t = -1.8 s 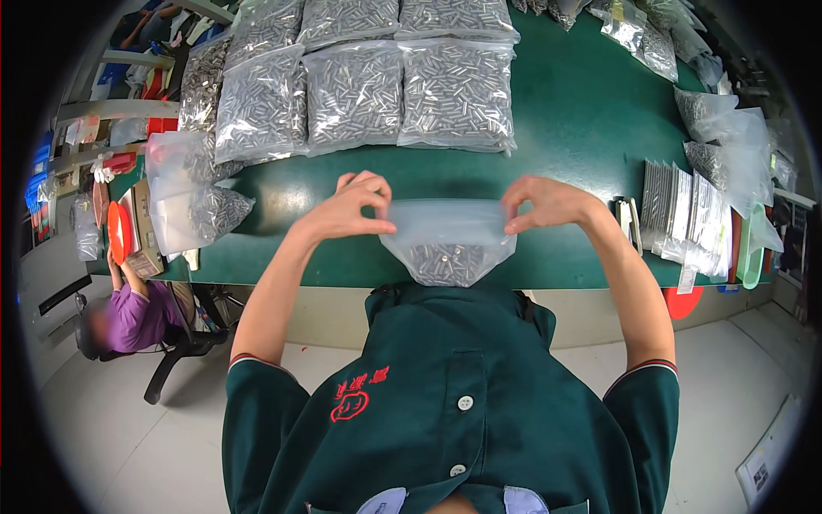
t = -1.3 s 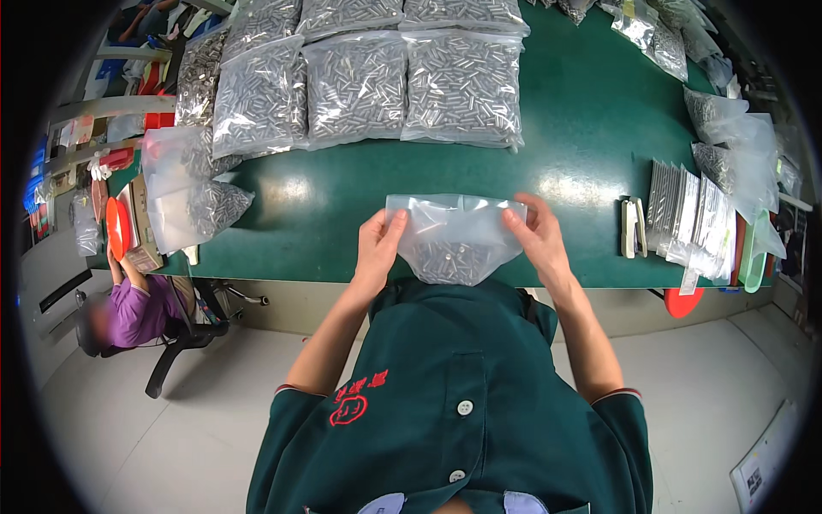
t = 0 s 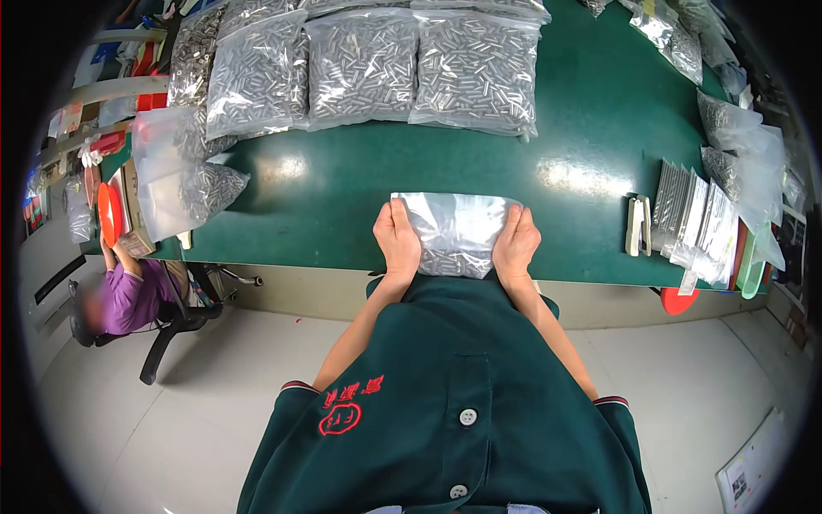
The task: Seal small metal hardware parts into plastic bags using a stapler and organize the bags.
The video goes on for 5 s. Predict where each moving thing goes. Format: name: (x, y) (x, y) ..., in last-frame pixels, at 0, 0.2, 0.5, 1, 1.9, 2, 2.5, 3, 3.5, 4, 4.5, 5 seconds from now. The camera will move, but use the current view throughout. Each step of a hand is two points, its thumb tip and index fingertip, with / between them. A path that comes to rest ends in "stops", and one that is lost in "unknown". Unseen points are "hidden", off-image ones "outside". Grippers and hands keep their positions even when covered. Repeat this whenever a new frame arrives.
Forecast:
left hand: (392, 200)/(399, 222) (391, 203)/(401, 221) (391, 199)/(400, 217) (383, 197)/(380, 185) (399, 212)/(405, 198) (397, 211)/(405, 194) (397, 211)/(405, 202) (345, 191)/(342, 192) (387, 193)/(393, 178) (389, 209)/(396, 199) (391, 206)/(393, 206) (398, 205)/(398, 209)
right hand: (511, 205)/(508, 223) (511, 207)/(506, 224) (510, 204)/(501, 218) (514, 196)/(515, 194) (515, 215)/(510, 211) (512, 213)/(507, 206) (509, 218)/(507, 207) (520, 216)/(523, 212) (520, 215)/(522, 212) (520, 217)/(522, 214) (515, 215)/(516, 214) (514, 212)/(513, 214)

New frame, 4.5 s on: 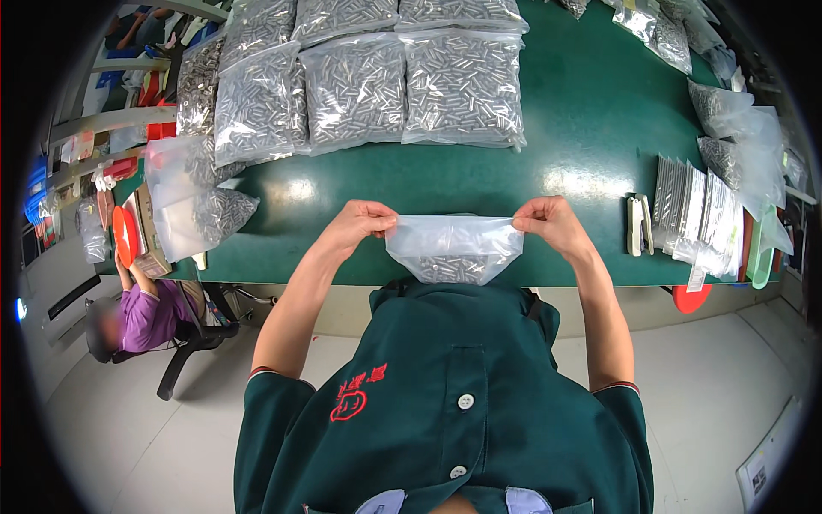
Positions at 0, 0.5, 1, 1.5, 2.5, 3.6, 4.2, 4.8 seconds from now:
left hand: (392, 224)/(394, 223) (399, 223)/(400, 226) (450, 220)/(446, 219) (467, 244)/(455, 230) (465, 240)/(451, 244) (412, 247)/(409, 239) (403, 230)/(407, 232) (481, 237)/(477, 235)
right hand: (511, 224)/(513, 224) (510, 222)/(510, 223) (518, 225)/(519, 229) (515, 230)/(512, 233) (521, 244)/(517, 240) (514, 240)/(519, 242) (507, 230)/(508, 238) (511, 232)/(510, 238)

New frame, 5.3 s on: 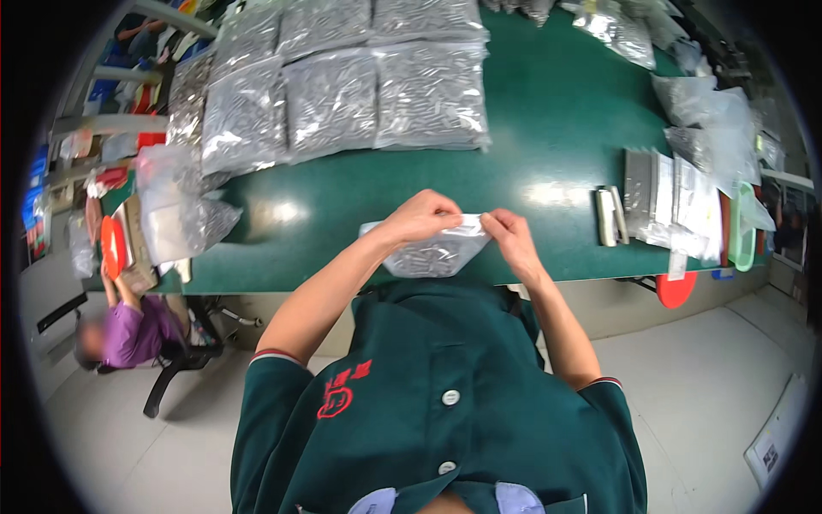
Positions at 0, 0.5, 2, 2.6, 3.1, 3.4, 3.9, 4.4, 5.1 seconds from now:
cream stapler: (610, 215) (606, 206) (494, 191) (494, 188) (493, 185) (492, 189) (455, 188) stops
left hand: (455, 222)/(453, 229) (453, 221)/(453, 227) (462, 221)/(464, 216) (477, 247)/(465, 220) (443, 225)/(439, 213) (422, 221)/(422, 216) (424, 221)/(424, 218) (425, 221)/(426, 217) (416, 231)/(411, 218)
right hand: (488, 213)/(484, 228) (586, 213)/(614, 203) (483, 179)/(495, 171) (483, 169)/(486, 177) (481, 167)/(483, 174) (477, 167)/(481, 174) (442, 171)/(452, 176) stops

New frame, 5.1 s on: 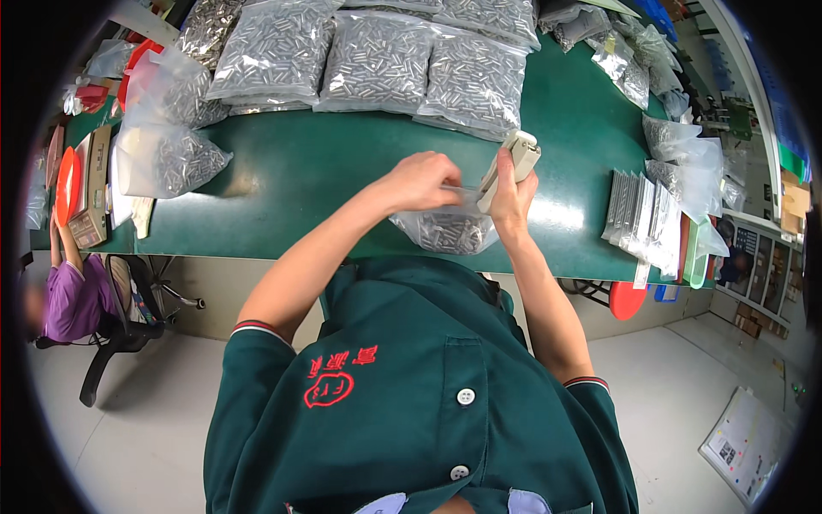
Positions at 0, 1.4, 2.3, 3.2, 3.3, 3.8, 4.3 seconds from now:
cream stapler: (507, 170) (466, 156) (461, 156) (409, 150) (411, 152) (412, 152) (478, 126)
left hand: (454, 203)/(446, 191) (443, 216)/(429, 186) (398, 186)/(395, 187) (393, 184)/(384, 185) (392, 184)/(384, 184) (411, 203)/(393, 190) (424, 202)/(411, 187)
right hand: (497, 151)/(493, 160) (461, 138)/(458, 147) (455, 135)/(454, 145) (408, 128)/(410, 137) (410, 128)/(410, 138) (417, 122)/(409, 141) (478, 107)/(476, 111)

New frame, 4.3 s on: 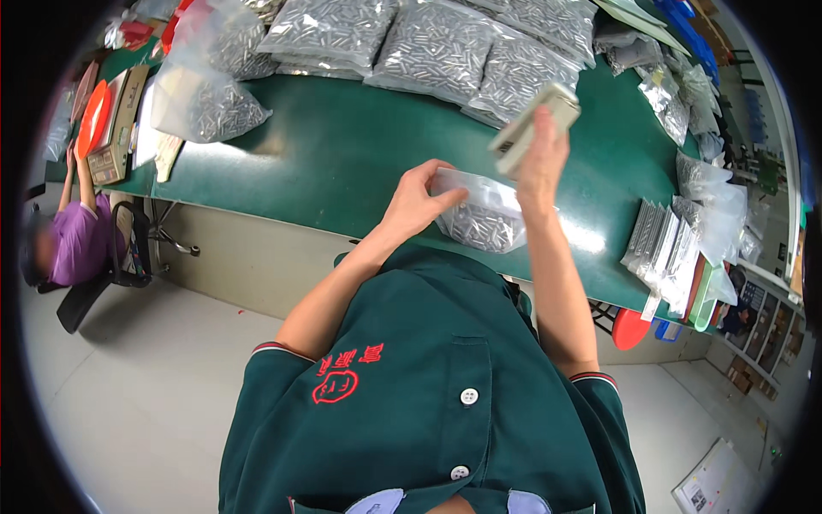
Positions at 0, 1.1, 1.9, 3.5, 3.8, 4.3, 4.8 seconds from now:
clear plastic bag of metal pins: (482, 215) (478, 200) (467, 207) (470, 209) (485, 137) (441, 34) (449, 40)
cream stapler: (533, 128) (597, 227) stops
left hand: (461, 194)/(450, 179) (436, 153)/(429, 150) (455, 212)/(426, 206) (458, 221)/(418, 212) (459, 148)/(411, 150) (445, 37)/(421, 1) (453, 40)/(443, 5)
right hand: (532, 111)/(527, 116) (533, 166)/(526, 174) (477, 218)/(495, 212) (472, 228)/(495, 225) (504, 163)/(524, 155) (457, 43)/(482, 56) (475, 68)/(500, 63)

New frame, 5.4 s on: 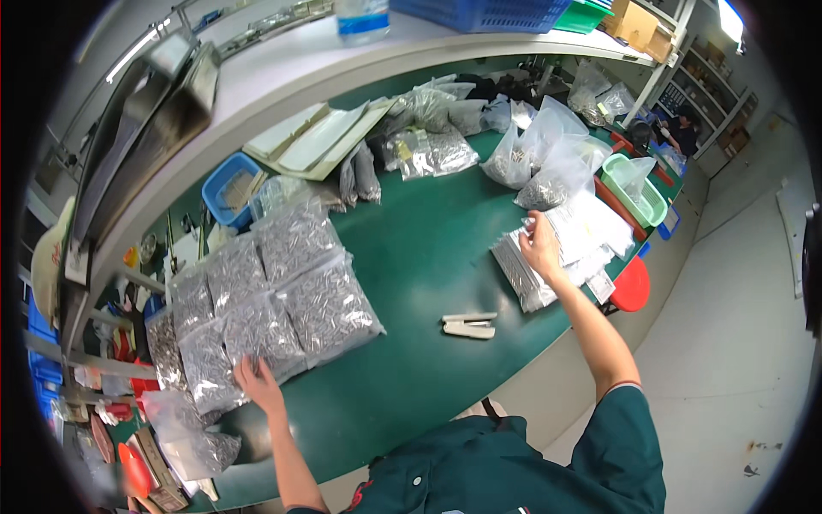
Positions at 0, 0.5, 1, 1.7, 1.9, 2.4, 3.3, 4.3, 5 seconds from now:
clear plastic bag of metal pins: (510, 161) (505, 165) (492, 181) (402, 336) (391, 385) (391, 418) (385, 422) (390, 430) (386, 431)
left hand: (254, 366)/(245, 362) (327, 464)/(318, 462) outside (420, 405)/(375, 374) (397, 432)/(354, 403) (359, 447)/(352, 413) (331, 453)/(332, 449) (361, 461)/(353, 450) (362, 463)/(348, 436)
right hand: (519, 235)/(526, 217) (482, 149)/(500, 147) (473, 176)/(482, 178) (400, 377)/(412, 371) (380, 422)/(389, 418) (454, 416)/(420, 418) (444, 412)/(452, 404) (446, 415)/(437, 412) (432, 417)/(420, 408)

